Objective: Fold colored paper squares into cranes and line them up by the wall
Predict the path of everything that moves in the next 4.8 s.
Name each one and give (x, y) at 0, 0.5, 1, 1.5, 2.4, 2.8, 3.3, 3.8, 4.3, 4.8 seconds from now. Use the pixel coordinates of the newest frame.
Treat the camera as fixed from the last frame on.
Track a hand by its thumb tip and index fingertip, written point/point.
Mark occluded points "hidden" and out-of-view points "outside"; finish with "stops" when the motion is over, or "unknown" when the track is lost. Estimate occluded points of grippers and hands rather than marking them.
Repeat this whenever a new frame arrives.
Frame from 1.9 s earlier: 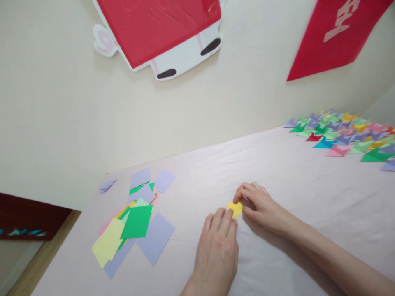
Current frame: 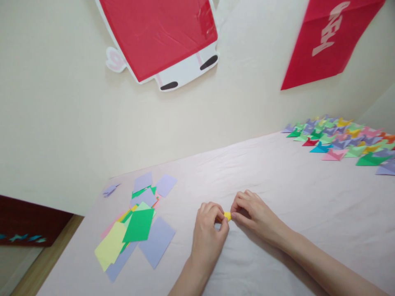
folded yellow paper: (227, 216) (227, 217) (228, 217) (227, 217) (229, 217) (225, 218) (225, 219) (221, 213) (220, 209) (222, 206)
left hand: (222, 219)/(224, 225) (221, 219)/(223, 223) (222, 219)/(223, 222) (221, 219)/(223, 223) (220, 221)/(223, 223) (224, 221)/(226, 218) (218, 229)/(228, 216) (225, 214)/(225, 215) (220, 209)/(218, 214) (215, 203)/(214, 205)
right hand: (233, 212)/(235, 218) (234, 211)/(235, 217) (232, 214)/(232, 216) (231, 213)/(230, 216) (241, 212)/(230, 215) (234, 214)/(229, 214) (236, 213)/(231, 216) (228, 212)/(232, 218) (228, 210)/(231, 215) (229, 207)/(232, 215)

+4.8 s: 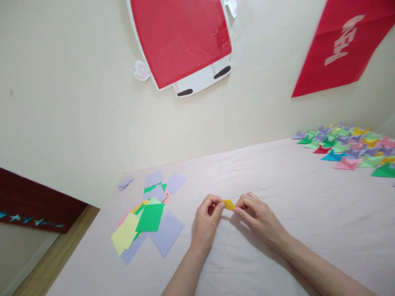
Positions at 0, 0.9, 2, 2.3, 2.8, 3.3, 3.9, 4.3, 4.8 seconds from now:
folded yellow paper: (228, 205) (234, 213) (234, 219) (233, 218) (238, 217) (238, 216) (233, 217) stops
left hand: (222, 202)/(221, 204) (231, 214)/(232, 216) (224, 219)/(237, 216) (229, 221)/(236, 218) (234, 213)/(235, 217) (235, 211)/(236, 214) (231, 208)/(234, 210) (228, 204)/(233, 207) (228, 204)/(231, 207)
right hand: (235, 207)/(238, 214) (237, 206)/(240, 212) (245, 218)/(239, 224) (239, 212)/(239, 218) (243, 208)/(240, 213) (239, 208)/(239, 212) (236, 209)/(236, 210) (236, 209)/(235, 209) (235, 205)/(236, 212)

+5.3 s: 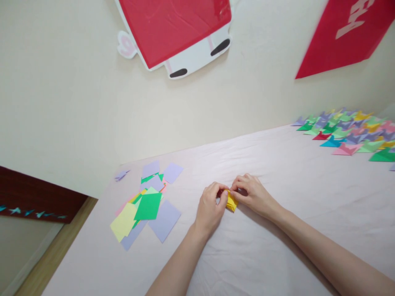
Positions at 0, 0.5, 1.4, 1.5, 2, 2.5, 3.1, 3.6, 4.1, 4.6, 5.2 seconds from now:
folded yellow paper: (230, 202) (229, 203) (230, 192) (232, 193) (232, 193) (229, 193) (228, 193) (228, 194) (227, 195) (226, 197) (230, 195)
left hand: (227, 192)/(230, 193) (227, 190)/(228, 194) (234, 196)/(238, 189) (235, 198)/(239, 192) (237, 193)/(239, 192) (234, 187)/(234, 192) (229, 187)/(231, 192) (239, 217)/(234, 194) (241, 218)/(231, 195) (229, 223)/(215, 201) (242, 220)/(229, 194)
right hand: (229, 192)/(232, 197) (229, 193)/(232, 198) (234, 190)/(227, 190) (236, 190)/(229, 192) (233, 189)/(231, 191) (236, 184)/(232, 185) (234, 183)/(237, 192) (233, 186)/(235, 184) (238, 184)/(230, 176) (238, 185)/(229, 175) (247, 180)/(236, 173)

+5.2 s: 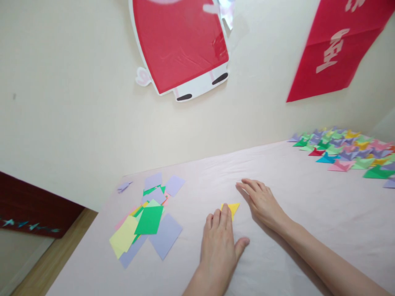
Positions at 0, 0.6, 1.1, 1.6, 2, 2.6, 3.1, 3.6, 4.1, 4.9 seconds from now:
folded yellow paper: (231, 210) (252, 240) (252, 243) (233, 218) (228, 217) (233, 218) (235, 219) (233, 218) (234, 218) (237, 219)
left hand: (243, 236)/(230, 209) (232, 219)/(234, 208) (252, 247)/(262, 238) (236, 228)/(234, 219) (234, 224)/(229, 215) (232, 231)/(236, 216) (232, 225)/(234, 225) (234, 228)/(235, 227) (230, 224)/(237, 225) (231, 217)/(237, 219)
right hand: (248, 195)/(236, 187) (235, 199)/(237, 207) (244, 189)/(240, 187) (240, 208)/(236, 211) (238, 208)/(234, 211) (243, 213)/(235, 215) (246, 222)/(240, 223) (241, 218)/(241, 221) (250, 221)/(241, 223) (239, 212)/(240, 215)

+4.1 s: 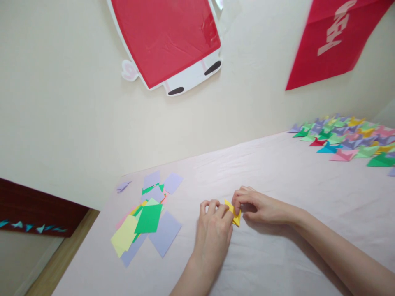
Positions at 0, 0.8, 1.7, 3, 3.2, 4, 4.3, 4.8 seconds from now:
folded yellow paper: (233, 214) (236, 215) (234, 215) (233, 216) (233, 216) (226, 200) (232, 203) (233, 202)
left hand: (230, 220)/(236, 220) (230, 212)/(236, 214) (231, 208)/(235, 212) (231, 205)/(232, 207) (230, 203)/(233, 208) (231, 201)/(228, 193) (237, 206)/(232, 194) (239, 204)/(240, 199)
right hand: (249, 216)/(240, 219) (238, 207)/(239, 211) (234, 208)/(236, 208) (231, 207)/(236, 209) (232, 207)/(235, 208) (233, 199)/(234, 201) (236, 199)/(230, 201) (231, 201)/(229, 204)

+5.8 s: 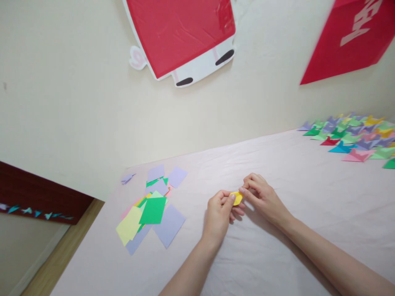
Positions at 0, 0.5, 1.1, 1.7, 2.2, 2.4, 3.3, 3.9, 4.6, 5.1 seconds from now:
folded yellow paper: (236, 198) hidden hidden (233, 204) (229, 204) (229, 204) (233, 201) (234, 201) (235, 201) (231, 189)
left hand: (235, 193)/(237, 199) (245, 226)/(237, 200) (256, 232)/(236, 203) (253, 237)/(229, 203) (248, 241)/(225, 208) (245, 241)/(222, 208) (238, 210)/(232, 195) (235, 205)/(234, 199) (232, 199)/(232, 203) (225, 194)/(227, 197)
right hand: (241, 188)/(245, 198) (237, 193)/(240, 199) (238, 193)/(234, 182) (238, 193)/(233, 180) (245, 191)/(236, 180) (245, 188)/(237, 178) (242, 192)/(232, 181) (247, 201)/(238, 202) (238, 193)/(240, 200) (237, 189)/(238, 189)

